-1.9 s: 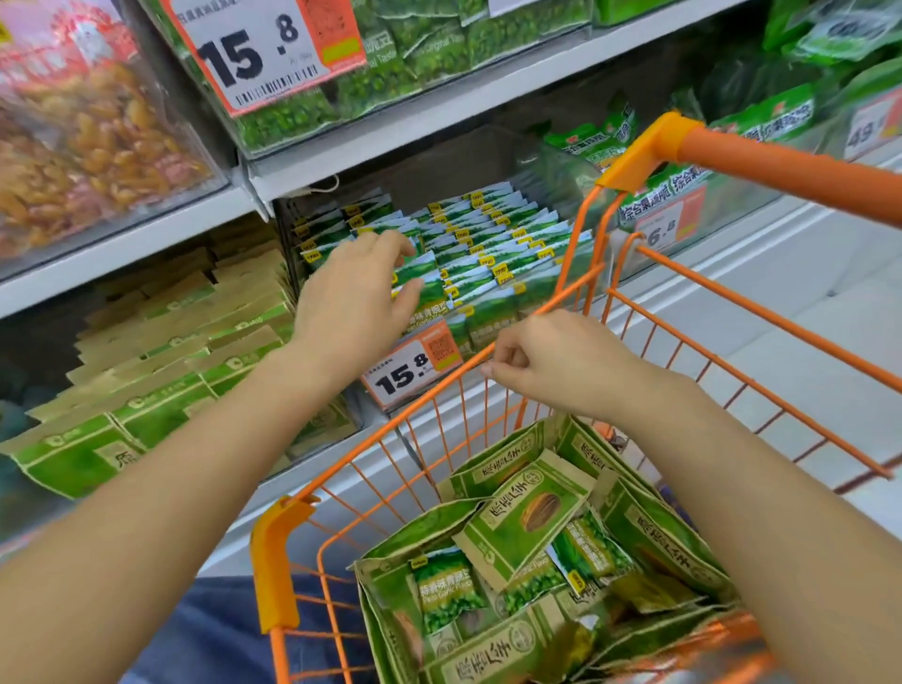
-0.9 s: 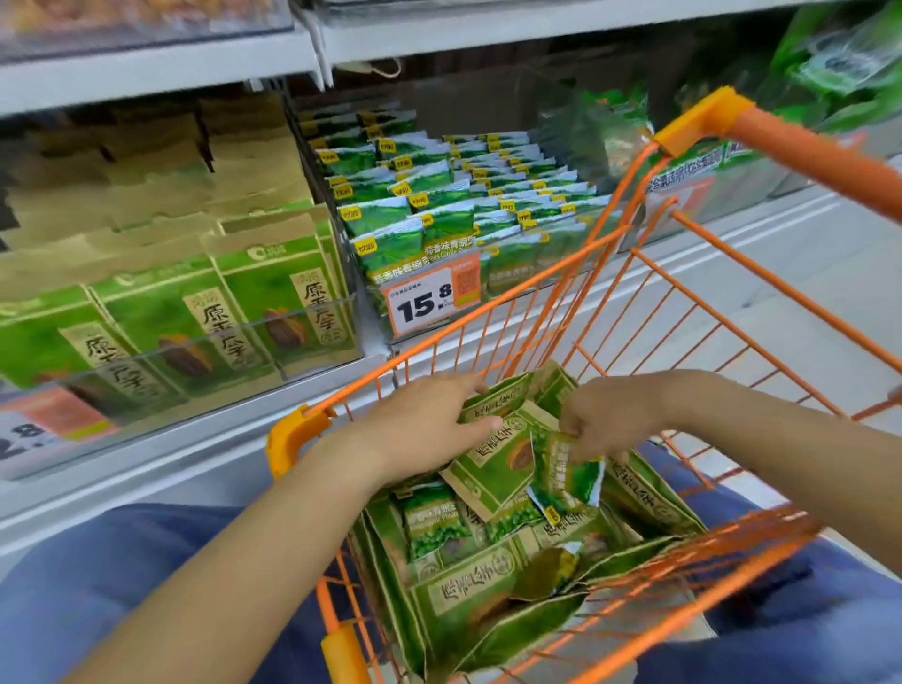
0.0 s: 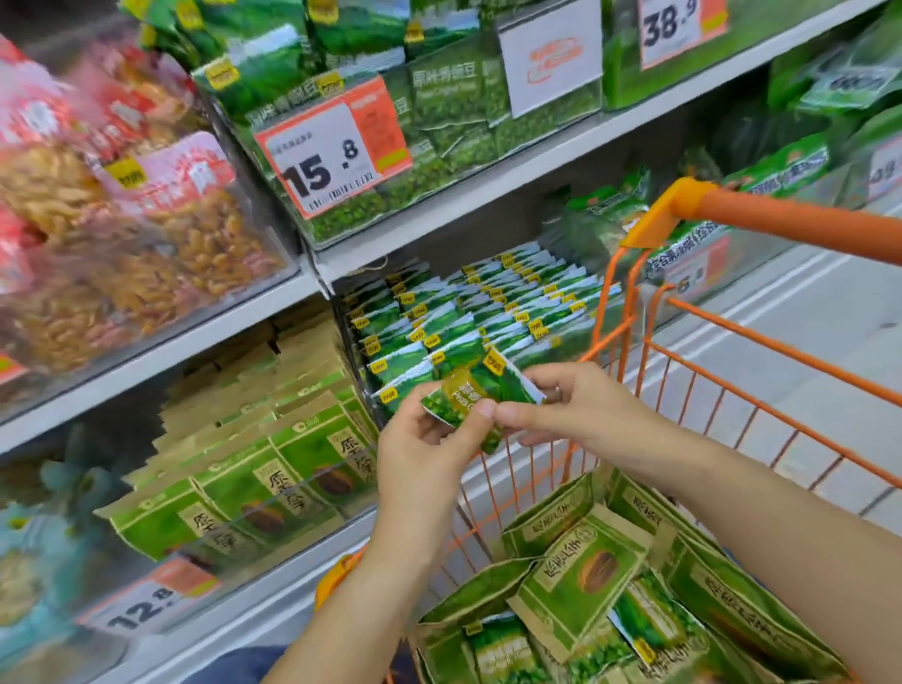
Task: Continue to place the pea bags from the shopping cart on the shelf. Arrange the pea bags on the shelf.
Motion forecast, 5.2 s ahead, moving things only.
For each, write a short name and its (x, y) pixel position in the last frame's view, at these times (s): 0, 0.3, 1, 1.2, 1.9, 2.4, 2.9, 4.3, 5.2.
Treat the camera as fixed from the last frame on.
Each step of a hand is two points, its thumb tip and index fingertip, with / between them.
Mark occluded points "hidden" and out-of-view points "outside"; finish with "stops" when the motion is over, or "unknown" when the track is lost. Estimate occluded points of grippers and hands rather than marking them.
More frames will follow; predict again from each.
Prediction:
small green pea bag: (479, 395) (508, 426) (463, 362) stops
small green pea bag: hidden hidden hidden hidden outside (691, 678) (736, 671) (504, 339) (453, 260)
left hand: (495, 404)/(480, 387) (507, 436)/(509, 397) (459, 354)/(440, 336) (466, 362)/(450, 349) outside outside outside/(748, 656) (446, 370)/(432, 342) (464, 371)/(444, 348)
right hand: (498, 413)/(485, 407) (494, 442)/(496, 417) (535, 386)/(525, 380) (536, 398)/(527, 399) (563, 512)/(601, 525) (555, 489)/(594, 503) (562, 484)/(593, 487) (493, 351)/(541, 353) (460, 264)/(469, 265)

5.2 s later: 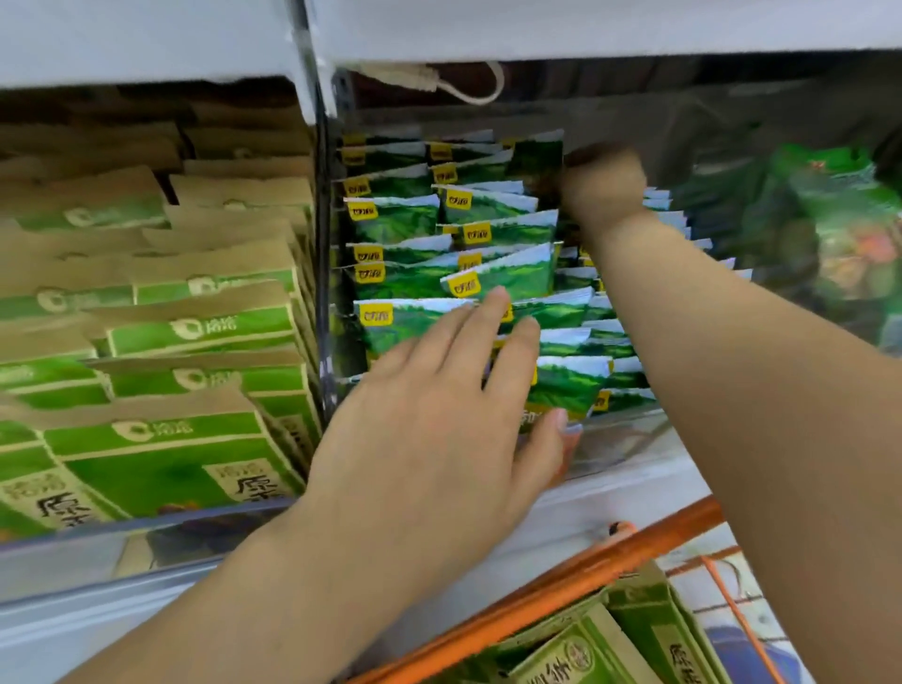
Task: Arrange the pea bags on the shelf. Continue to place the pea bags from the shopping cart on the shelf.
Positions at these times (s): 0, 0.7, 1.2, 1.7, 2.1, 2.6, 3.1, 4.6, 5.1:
small green pea bag: outside outside outside outside outside (589, 554) (606, 181) (543, 166) (543, 166)
left hand: (541, 402)/(504, 328) outside/(525, 605) (441, 676)/(443, 592) (459, 665)/(456, 572) (352, 547)/(439, 587) (588, 573)/(522, 559) (543, 474)/(515, 359) outside outside
right hand: (544, 175)/(552, 182) (599, 578)/(598, 636) outside outside outside (636, 658)/(650, 548) (597, 193)/(624, 188) unknown

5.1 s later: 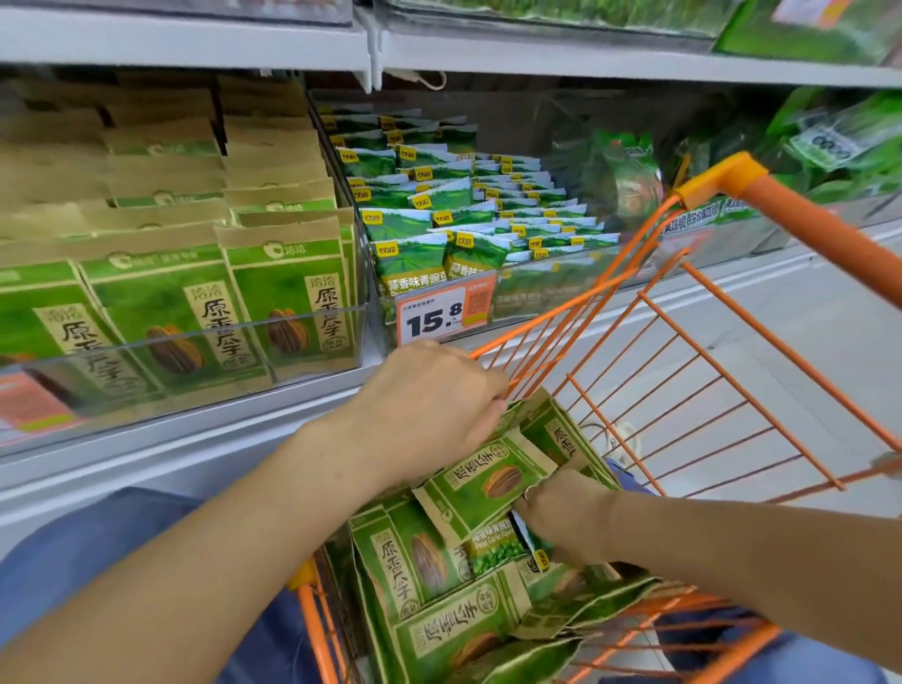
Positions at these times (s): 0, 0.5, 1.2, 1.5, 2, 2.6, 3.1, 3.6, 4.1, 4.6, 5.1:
small green pea bag: (530, 533) (530, 520) (539, 265) (519, 229) (576, 172) (468, 143) (464, 135) stops
green and tan sunflower seed bag: (485, 484) (485, 484) (485, 484) (485, 484) (485, 484) (485, 484) (485, 484) (478, 485) (486, 471) (475, 457) (503, 467)
left hand: (518, 383)/(504, 392) (511, 347)/(517, 370) (527, 279)/(520, 248) (500, 210)/(476, 199) (493, 240)/(470, 188) (477, 293)/(457, 237) (473, 295)/(462, 229) (512, 366)/(522, 307) (482, 361)/(480, 321) stops
right hand: (546, 543)/(520, 493) (532, 534)/(550, 500) (547, 248)/(555, 289) (525, 233)/(574, 261) (577, 174)/(585, 170) (474, 143)/(489, 141) (509, 161)/(516, 145) (509, 488)/(538, 476) (520, 486)/(487, 411) (490, 476)/(482, 445) (504, 527)/(448, 527)

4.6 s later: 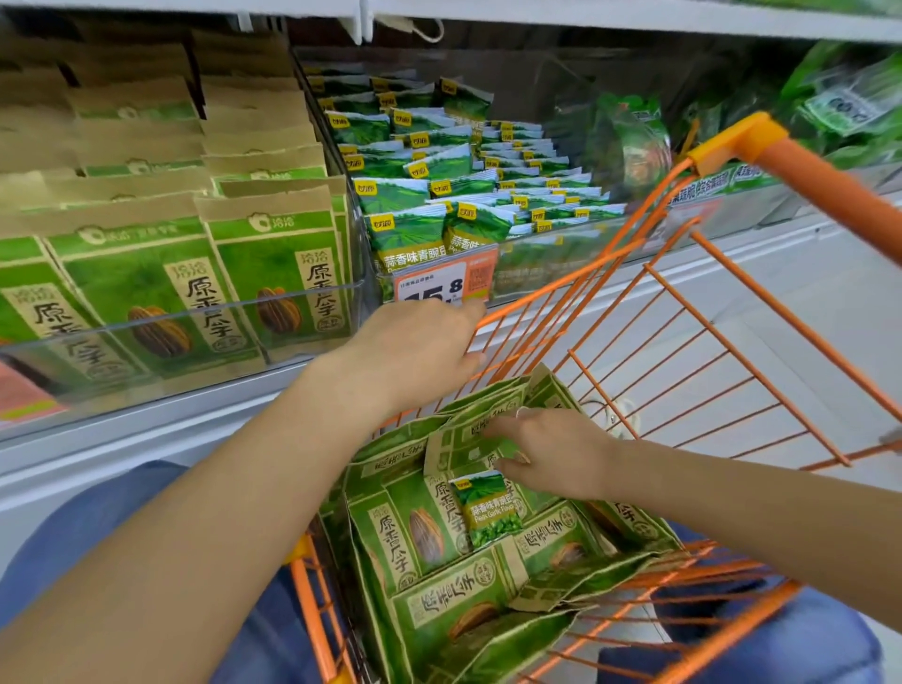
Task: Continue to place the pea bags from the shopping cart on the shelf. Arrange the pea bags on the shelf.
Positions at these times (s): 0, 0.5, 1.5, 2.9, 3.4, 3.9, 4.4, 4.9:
small green pea bag: (486, 506) (484, 530) (542, 250) (474, 111) (482, 127) (457, 108) (478, 114) (478, 114)
green and tan sunflower seed bag: (395, 451) (395, 451) (395, 451) (395, 451) (395, 451) (395, 451) (395, 451) (446, 425)
green and tan sunflower seed bag: (476, 437) (504, 456) stops
left hand: (484, 338)/(482, 296) (482, 339)/(477, 301) (498, 224)/(507, 238) (454, 274)/(454, 243) (462, 268)/(456, 246) (457, 269)/(455, 248) (518, 308)/(524, 297) (443, 478)/(426, 451)
right hand: (493, 456)/(484, 425) (506, 506)/(450, 507) (529, 290)/(522, 280) (463, 108)/(489, 103) (473, 130)/(487, 129) (460, 100)/(476, 103) (576, 175)/(569, 161) (554, 386)/(551, 391)

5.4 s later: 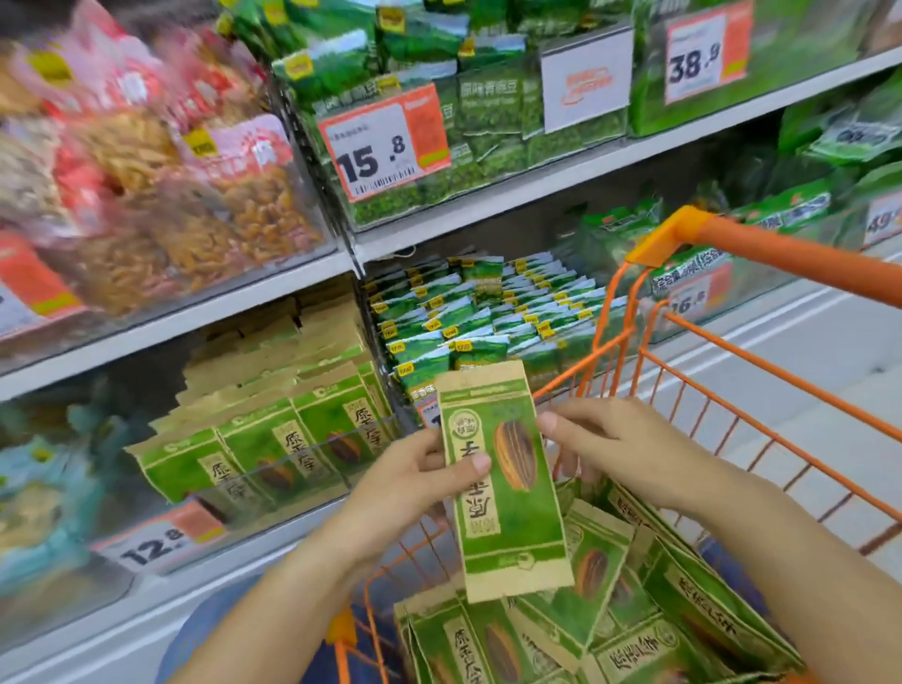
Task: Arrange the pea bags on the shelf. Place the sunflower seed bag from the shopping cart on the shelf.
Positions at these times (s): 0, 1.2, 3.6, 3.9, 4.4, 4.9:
green and tan sunflower seed bag: (502, 479) (40, 509) hidden hidden hidden hidden
green and tan sunflower seed bag: (581, 578) (581, 578) (581, 578) (581, 578) (569, 589) (527, 523)
left hand: (501, 463)/(489, 447) (2, 542)/outside (149, 375)/(186, 379) (168, 388)/(186, 371) (466, 516)/(464, 461) (394, 446)/(408, 426)
right hand: (536, 415)/(542, 449) (240, 444)/(219, 446) (268, 412)/(255, 372) (409, 438)/(406, 432) (589, 571)/(524, 536) (511, 576)/(473, 472)

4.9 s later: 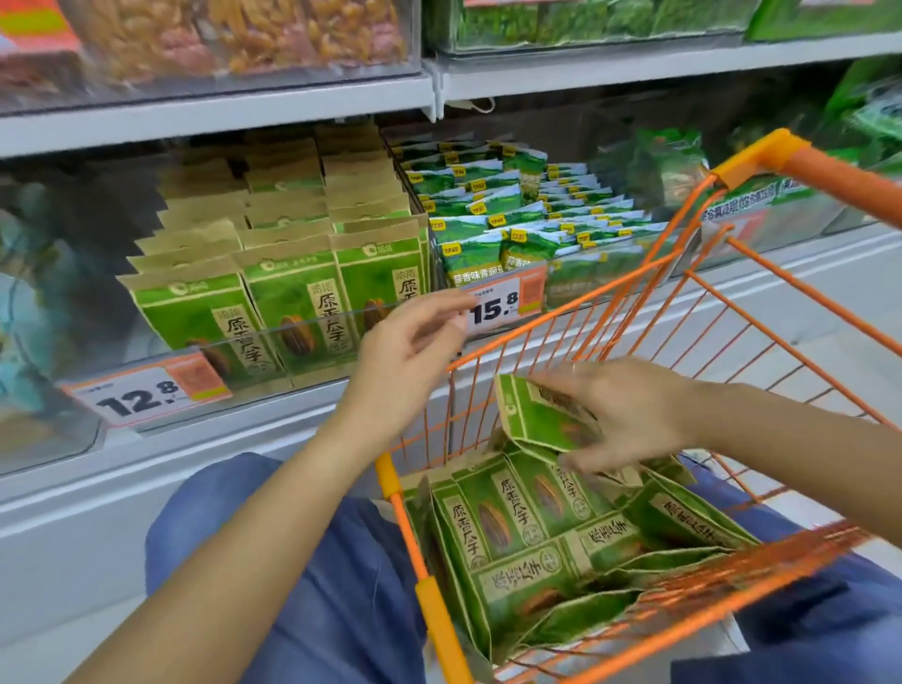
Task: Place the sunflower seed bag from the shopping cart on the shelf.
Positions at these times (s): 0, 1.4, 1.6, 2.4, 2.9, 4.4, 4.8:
green and tan sunflower seed bag: (552, 419) (144, 183) (154, 206) (145, 181) (137, 198) stops
green and tan sunflower seed bag: hidden hidden hidden hidden hidden (358, 290) outside
left hand: (467, 320)/(484, 301) (139, 199)/(131, 204) (117, 193)/(106, 187) (102, 174)/(106, 163) (329, 379)/(356, 364) (326, 317)/(336, 285) outside
right hand: (555, 460)/(513, 365) (237, 266)/(243, 229) (236, 265)/(243, 228) (243, 268)/(243, 230) (461, 391)/(455, 389) (411, 298)/(381, 293) (229, 276)/(224, 300)

